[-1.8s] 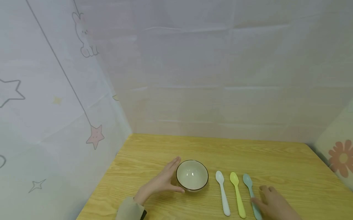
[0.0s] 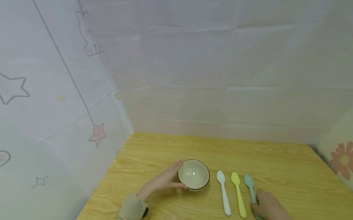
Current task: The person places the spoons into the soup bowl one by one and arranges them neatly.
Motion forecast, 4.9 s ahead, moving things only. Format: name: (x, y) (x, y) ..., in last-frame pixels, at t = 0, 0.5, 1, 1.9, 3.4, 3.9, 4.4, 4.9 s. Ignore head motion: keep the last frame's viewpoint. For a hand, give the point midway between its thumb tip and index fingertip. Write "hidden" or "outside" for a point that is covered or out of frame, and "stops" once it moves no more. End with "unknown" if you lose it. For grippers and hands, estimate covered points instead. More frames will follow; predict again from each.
light blue plastic spoon: (253, 195) (254, 195) (254, 190) (253, 181) (234, 172) (227, 174) (220, 175) (214, 175)

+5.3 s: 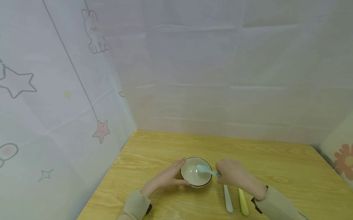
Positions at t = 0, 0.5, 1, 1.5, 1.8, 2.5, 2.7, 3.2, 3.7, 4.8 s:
light blue plastic spoon: (213, 174) (211, 175) (209, 176) (207, 177) (207, 177) (205, 179) stops
right hand: (227, 180) (223, 181) (221, 182) (218, 183) (218, 184) (216, 183) (215, 183) (214, 181) (216, 179) (228, 179)

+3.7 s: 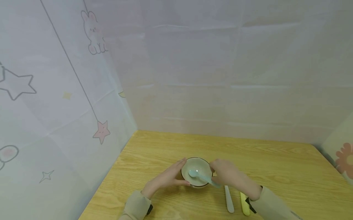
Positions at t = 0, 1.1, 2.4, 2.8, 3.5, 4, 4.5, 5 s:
right hand: (217, 179) (229, 179) (241, 183) (243, 185) (248, 189) (247, 195) stops

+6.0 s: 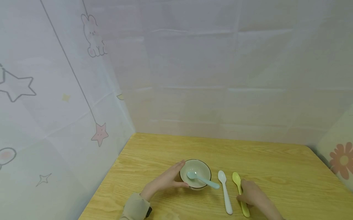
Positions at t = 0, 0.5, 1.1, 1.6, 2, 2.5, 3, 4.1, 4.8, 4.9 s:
yellow plastic spoon: (241, 194) (243, 193) (246, 190) (249, 181) (249, 176) (244, 170) (236, 168) (224, 168) (214, 168) (213, 168)
right hand: (244, 196) (246, 196) (251, 195) (255, 186) (255, 181) (250, 175) (242, 171) (231, 172) (222, 172) (222, 172)

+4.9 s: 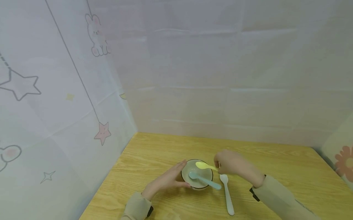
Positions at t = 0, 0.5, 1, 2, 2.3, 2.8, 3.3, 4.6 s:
yellow plastic spoon: (215, 169) (211, 170) (208, 171) stops
right hand: (224, 173) (219, 173) (216, 173) (215, 174) (215, 174) (215, 174) (215, 172) (223, 168)

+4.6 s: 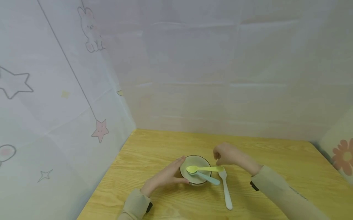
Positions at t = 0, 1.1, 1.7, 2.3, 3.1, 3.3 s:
right hand: (221, 164) (232, 167) (236, 170) (236, 176) (228, 188) unknown

